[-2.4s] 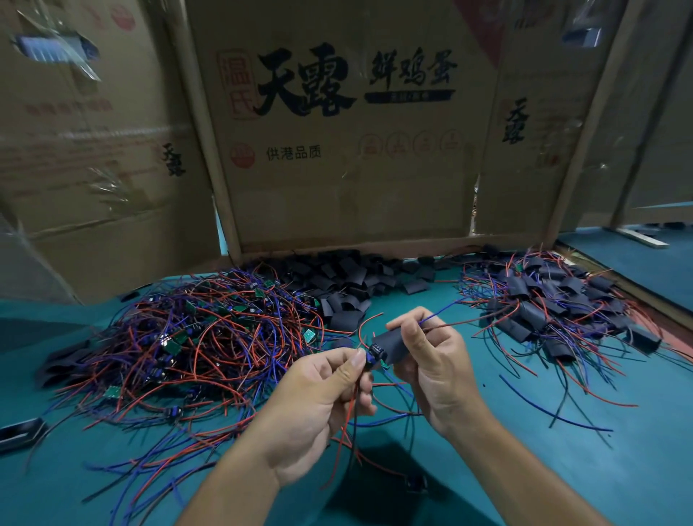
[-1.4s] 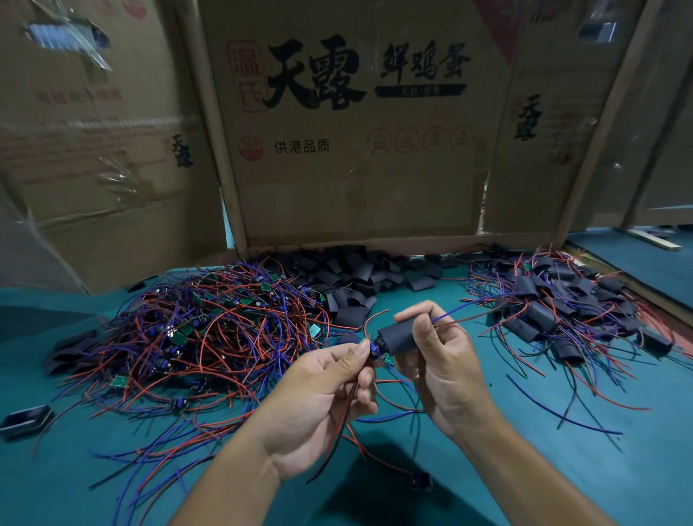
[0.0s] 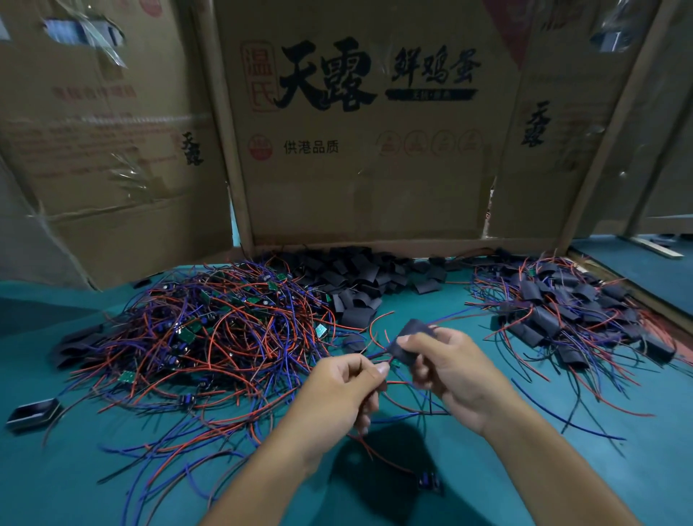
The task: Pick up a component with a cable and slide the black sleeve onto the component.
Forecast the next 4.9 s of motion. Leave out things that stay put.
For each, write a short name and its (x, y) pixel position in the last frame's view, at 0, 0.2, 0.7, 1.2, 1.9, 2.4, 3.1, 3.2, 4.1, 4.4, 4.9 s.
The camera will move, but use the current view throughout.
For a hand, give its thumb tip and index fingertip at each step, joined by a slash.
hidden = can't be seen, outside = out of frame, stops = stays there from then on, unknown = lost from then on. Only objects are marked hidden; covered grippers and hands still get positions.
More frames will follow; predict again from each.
black sleeve: (413, 339) (470, 314) hidden hidden hidden hidden hidden hidden hidden hidden hidden
small circuit component with colored wires: (397, 349) (462, 324) hidden hidden hidden hidden hidden hidden hidden hidden hidden
black sleeve: (353, 344) (353, 344) (353, 344) (363, 346) (380, 351) (382, 345) (373, 355) (373, 354) (391, 334) (391, 333) (375, 333)
small circuit component with colored wires: hidden hidden hidden hidden hidden hidden hidden hidden (273, 260) (294, 319) (230, 299)
left hand: (385, 364)/(382, 390) (394, 373)/(394, 396) (366, 363)/(349, 379) (351, 354)/(338, 369) (384, 366)/(372, 321) (318, 282)/(326, 283) (337, 299)/(325, 297) (332, 299)/(326, 297) (266, 259)/(270, 257) (293, 315)/(303, 317) (225, 299)/(238, 282)
right hand: (397, 344)/(409, 349) (463, 298)/(464, 305) (428, 290)/(440, 299) (364, 329)/(375, 334) (376, 350)/(369, 350) (382, 339)/(366, 344) (373, 346)/(355, 351) (373, 345)/(356, 350) (393, 326)/(376, 331) (394, 325)/(376, 330) (376, 347)/(370, 329)

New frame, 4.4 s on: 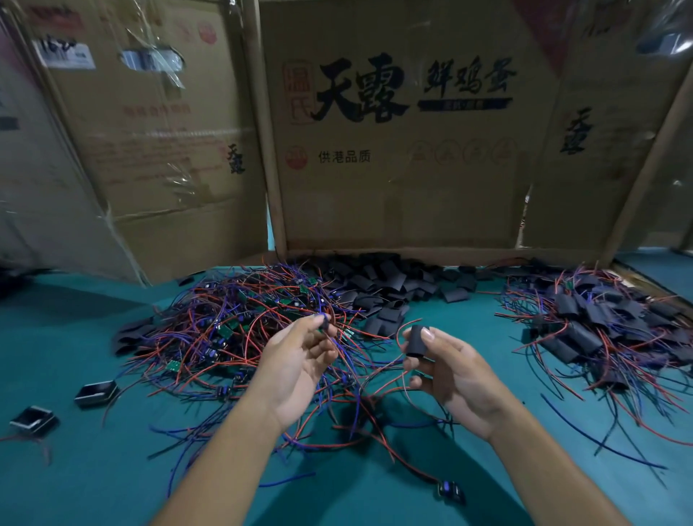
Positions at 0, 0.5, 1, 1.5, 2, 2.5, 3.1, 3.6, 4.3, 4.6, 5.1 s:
black sleeve: (416, 341) (400, 340) (394, 338) (380, 357) (367, 372) (367, 373) (368, 367) (382, 353) (392, 360) (388, 362) (387, 364)
small circuit component with colored wires: (323, 322) (266, 301) (272, 303) (273, 302) (271, 304) (268, 303) (267, 303) (300, 310) (310, 319) (308, 321) (333, 334)
left hand: (322, 318)/(331, 321) (261, 301)/(274, 286) (269, 302)/(283, 289) (270, 302)/(282, 290) (269, 303)/(280, 290) (265, 304)/(275, 290) (265, 305)/(274, 293) (300, 313)/(306, 301) (322, 324)/(316, 308) (331, 332)/(316, 308) (352, 338)/(343, 323)
right hand: (419, 333)/(400, 337) (400, 353)/(394, 336) (395, 351)/(388, 328) (379, 370)/(369, 344) (366, 389)/(358, 358) (362, 393)/(362, 356) (360, 380)/(363, 355) (371, 364)/(381, 345) (384, 379)/(380, 350) (377, 381)/(377, 353) (373, 380)/(379, 357)

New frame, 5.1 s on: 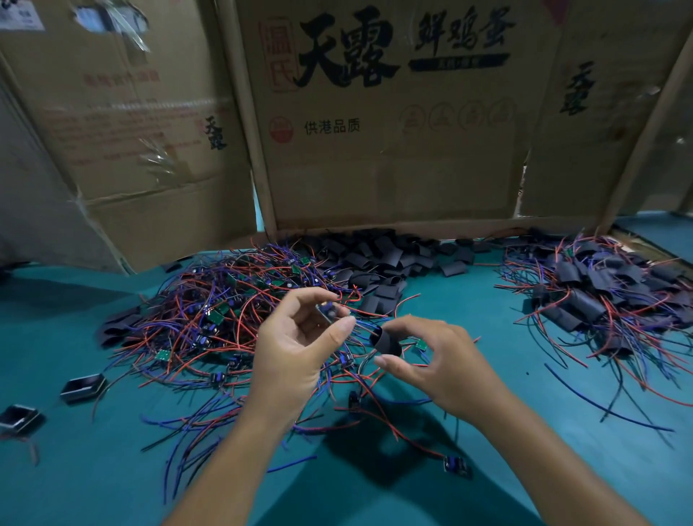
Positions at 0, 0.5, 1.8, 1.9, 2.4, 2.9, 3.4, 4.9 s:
black sleeve: (387, 342) (389, 334) (384, 343) (383, 347) (381, 354) (380, 355) (380, 359) (361, 349)
small circuit component with colored wires: (328, 312) (368, 327) (368, 341) (366, 345) (365, 355) (366, 356) (366, 361) (363, 349)
left hand: (349, 316)/(338, 300) (361, 320)/(351, 290) (372, 349)/(367, 341) (374, 351)/(364, 344) (375, 359)/(374, 374) (376, 362)/(366, 374) (372, 364)/(362, 374) (366, 327)/(373, 344)
right hand: (373, 358)/(378, 334) (376, 350)/(379, 325) (373, 354)/(370, 325) (372, 357)/(369, 328) (369, 367)/(363, 332) (366, 369)/(362, 331) (368, 377)/(358, 334) (375, 346)/(380, 348)

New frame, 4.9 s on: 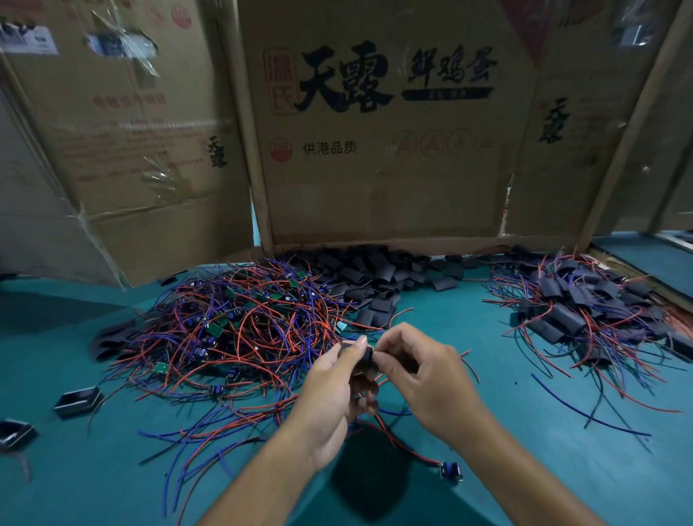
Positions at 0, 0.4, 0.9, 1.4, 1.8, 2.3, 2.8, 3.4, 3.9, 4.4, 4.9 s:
black sleeve: (361, 359) (363, 362) (384, 375) hidden hidden hidden hidden hidden hidden hidden hidden
small circuit component with colored wires: (363, 359) (364, 362) (381, 372) hidden hidden hidden hidden hidden hidden hidden hidden
black sleeve: hidden hidden hidden hidden hidden (365, 308) (359, 362) (383, 341) (385, 335) (392, 333) (397, 332)
small circuit component with colored wires: hidden hidden hidden hidden hidden hidden hidden hidden hidden (215, 196) (250, 220)
left hand: (366, 338)/(372, 354) (361, 342)/(371, 354) (381, 346)/(393, 340) (385, 371)/(362, 387) (365, 369)/(347, 378) (358, 357)/(345, 338) (372, 360)/(356, 359) (281, 296)/(272, 296) (234, 281)/(219, 284) (223, 188)/(165, 130) (256, 220)/(268, 214)
right hand: (374, 357)/(379, 358) (373, 356)/(379, 357) (377, 364)/(383, 369) (547, 240)/(555, 245) (345, 318)/(374, 323) (365, 311)/(379, 315) (354, 373)/(353, 356) (390, 336)/(385, 331) (394, 329)/(379, 333) (402, 326)/(386, 333) (405, 326)/(384, 326)

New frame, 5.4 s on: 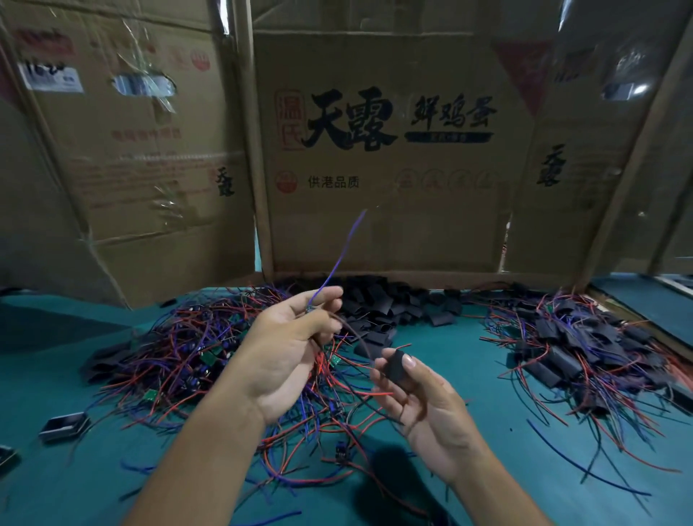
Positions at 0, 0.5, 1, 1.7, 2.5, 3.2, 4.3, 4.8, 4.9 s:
black sleeve: (395, 367) (409, 360) (420, 355) (410, 362) (417, 346) (408, 351) (382, 398) (385, 399) (390, 398)
small circuit component with colored wires: (307, 314) (303, 339) (340, 380) (349, 399) (341, 363) (348, 375) (368, 407) (373, 414) (378, 410)
left hand: (337, 325)/(345, 295) (312, 353)/(322, 336) (363, 370)/(367, 366) (366, 394)/(366, 413) (352, 349)/(362, 366) (371, 362)/(376, 389) (402, 411)/(379, 395) (401, 411)/(392, 394) (408, 409)/(396, 398)
right hand: (399, 362)/(379, 356) (414, 353)/(393, 347) (425, 345)/(400, 335) (412, 358)/(392, 342) (420, 350)/(408, 332) (411, 355)/(400, 339) (388, 367)/(385, 375) (446, 337)/(450, 347) (449, 336)/(453, 347)

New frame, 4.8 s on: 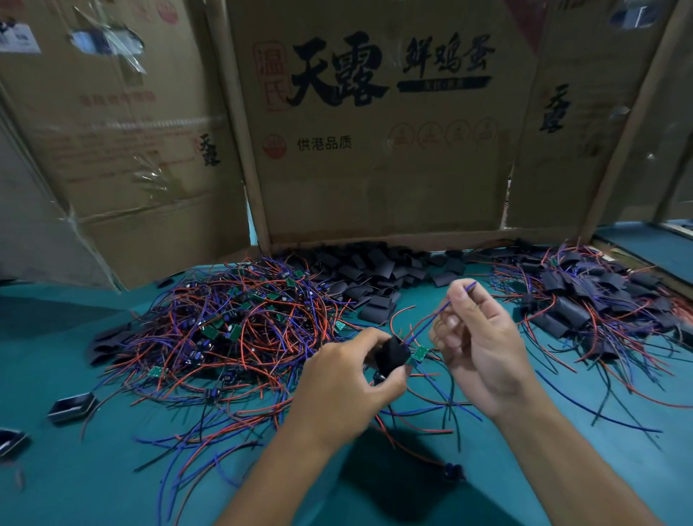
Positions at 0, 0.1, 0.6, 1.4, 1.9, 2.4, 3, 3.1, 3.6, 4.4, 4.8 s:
black sleeve: (392, 357) (397, 356) (405, 356) (422, 338) (426, 327) (422, 330) (413, 336) (411, 340) (400, 339) hidden hidden
small circuit component with colored wires: (380, 372) (385, 368) (399, 373) (396, 363) (399, 336) (399, 333) (394, 338) (392, 343) (391, 344) hidden hidden
left hand: (409, 367)/(398, 352) (416, 365)/(403, 355) (435, 362)/(406, 354) (412, 377)/(408, 354) (407, 345)/(401, 336) (403, 338)/(395, 338) (399, 346)/(387, 341) (398, 349)/(384, 344) (400, 354)/(381, 351) (360, 341)/(358, 356) (356, 341)/(349, 357)
right hand: (452, 290)/(456, 299) (455, 288)/(459, 299) (462, 281)/(468, 295) (405, 343)/(400, 333) (418, 339)/(405, 317) (412, 336)/(401, 320) (400, 342)/(388, 330) (394, 348)/(385, 334) (385, 339)/(389, 348) (530, 267)/(556, 273) (365, 306)/(382, 292)

